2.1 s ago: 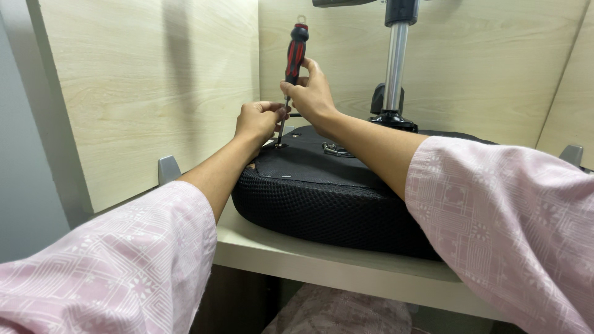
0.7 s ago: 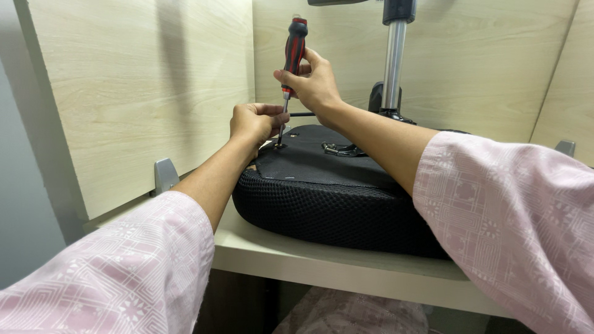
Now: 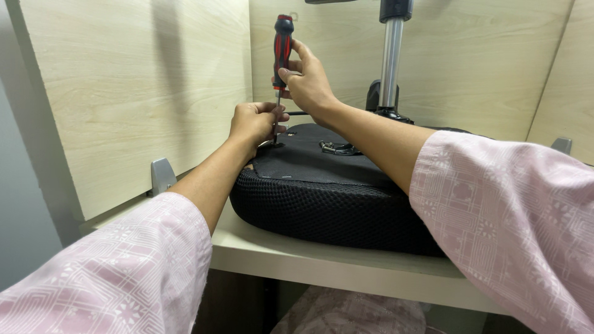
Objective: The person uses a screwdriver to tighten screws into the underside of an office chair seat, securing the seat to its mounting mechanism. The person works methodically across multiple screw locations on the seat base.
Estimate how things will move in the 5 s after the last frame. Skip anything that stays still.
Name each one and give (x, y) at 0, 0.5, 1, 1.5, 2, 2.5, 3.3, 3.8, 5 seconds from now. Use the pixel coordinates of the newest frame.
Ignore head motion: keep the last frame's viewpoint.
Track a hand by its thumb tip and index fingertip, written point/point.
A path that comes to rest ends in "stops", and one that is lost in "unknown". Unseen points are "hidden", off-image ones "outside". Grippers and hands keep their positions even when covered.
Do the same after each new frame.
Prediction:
left hand: (285, 104)/(288, 109) (289, 114)/(283, 115) (282, 114)/(287, 115) (287, 119)/(278, 120) (282, 109)/(284, 116) (289, 114)/(279, 119) (287, 115)/(282, 125) (291, 120)/(280, 122) (288, 120)/(278, 120)
right hand: (278, 69)/(288, 37) (285, 75)/(279, 65) (280, 73)/(277, 72) (283, 74)/(292, 58) (279, 81)/(286, 57) (274, 75)/(285, 65) (280, 67)/(298, 53) (290, 62)/(312, 42) (280, 70)/(298, 39)

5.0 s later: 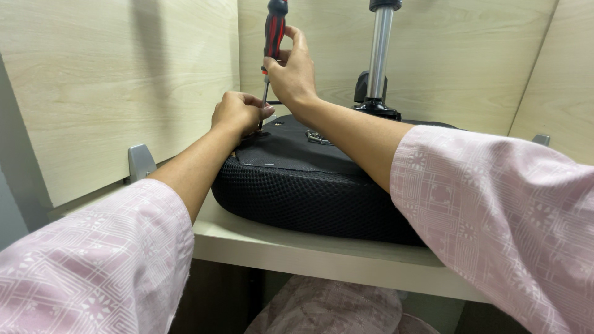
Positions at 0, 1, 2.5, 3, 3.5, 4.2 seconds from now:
left hand: (275, 111)/(264, 111) (269, 100)/(272, 100) (271, 102)/(265, 102) (273, 99)/(267, 102) (272, 107)/(267, 102) (278, 108)/(274, 103)
right hand: (266, 58)/(285, 27) (263, 59)/(290, 29) (265, 58)/(283, 28) (268, 61)/(286, 28) (274, 55)/(299, 28) (264, 63)/(292, 36)

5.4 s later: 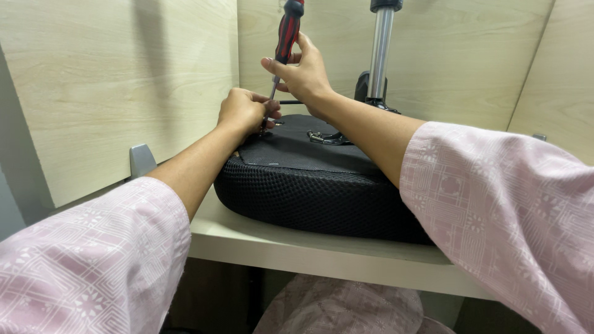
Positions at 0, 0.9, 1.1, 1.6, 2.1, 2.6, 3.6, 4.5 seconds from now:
red and black screwdriver: (281, 58) (282, 56) (286, 57) (285, 56) (317, 43) (393, 34) outside outside
left hand: (277, 102)/(277, 108) (277, 107)/(274, 108) (280, 111)/(269, 109) (284, 105)/(276, 112) (278, 122)/(280, 105) (330, 124)/(338, 98) outside/(593, 128) outside
right hand: (264, 64)/(287, 34) (269, 62)/(297, 30) (279, 60)/(311, 25) (276, 58)/(304, 28) (311, 36)/(330, 21) (388, 26)/(391, 7) outside outside

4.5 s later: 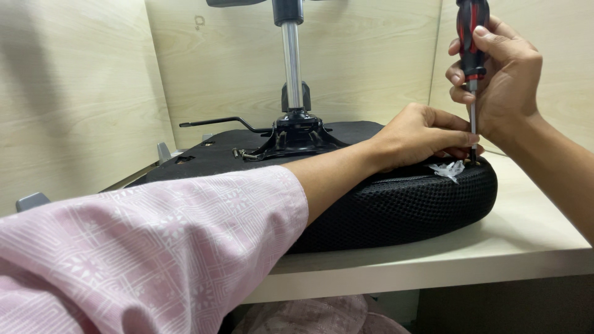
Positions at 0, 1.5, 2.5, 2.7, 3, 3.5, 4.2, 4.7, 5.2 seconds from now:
red and black screwdriver: (473, 65) (479, 57) (500, 59) (535, 59) (492, 51) (486, 49) (461, 66) (487, 53) (484, 51)
left hand: (473, 138)/(471, 136) (471, 142)/(476, 135) (477, 150)/(472, 146) (465, 108)/(457, 109) outside (509, 15)/(498, 18) (474, 28)/(468, 42) (498, 28)/(502, 41) (501, 24)/(496, 26)
right hand: (484, 27)/(462, 19) (487, 52)/(467, 60) (539, 23)/(501, 75) (589, 9)/(546, 78) (542, 4)/(506, 73) (511, 22)/(504, 72) (482, 29)/(457, 68) (512, 9)/(506, 69) (527, 23)/(484, 85)

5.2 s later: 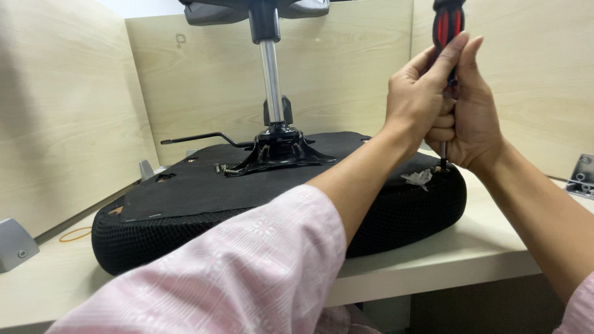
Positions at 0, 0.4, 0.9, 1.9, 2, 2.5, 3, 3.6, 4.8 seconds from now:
red and black screwdriver: (447, 69) (441, 74) (457, 70) (452, 76) (453, 77) (468, 76) (460, 77) (453, 77) (453, 74)
left hand: (460, 44)/(458, 45) (439, 58)/(445, 70) (463, 45)/(464, 88) (466, 58)/(466, 52) (469, 59)/(465, 52) (472, 57)/(467, 60) (461, 63)/(459, 59) (449, 50)/(472, 70) (466, 64)/(454, 57)
right hand: (481, 45)/(449, 99) (467, 47)/(433, 94) (488, 41)/(456, 95) (470, 43)/(452, 86) (489, 49)/(435, 73) (499, 62)/(463, 95) (502, 63)/(459, 99) (476, 67)/(442, 93) (479, 67)/(444, 87)

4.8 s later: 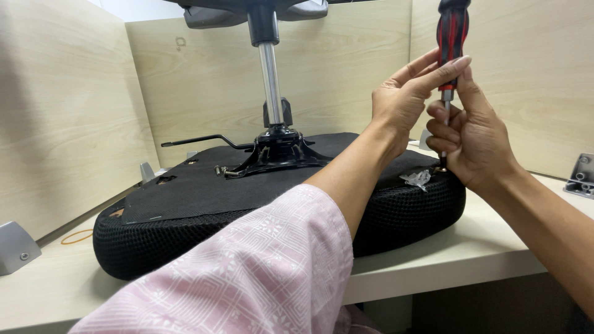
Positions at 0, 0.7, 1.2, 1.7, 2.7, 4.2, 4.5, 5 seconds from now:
red and black screwdriver: (448, 74) (451, 76) (454, 72) (454, 73) (450, 68) (427, 74) (426, 71) (435, 70)
left hand: (460, 64)/(449, 57) (458, 49)/(468, 63) (465, 60)/(462, 57) (464, 60)/(454, 58) (451, 60)/(451, 50) (420, 57)/(450, 59) (432, 56)/(447, 67) (427, 43)/(459, 43)
right hand: (473, 66)/(439, 86) (477, 65)/(431, 88) (486, 66)/(442, 111) (494, 66)/(441, 102) (470, 65)/(433, 96) (445, 73)/(421, 100) (424, 83)/(413, 91) (451, 72)/(418, 93)

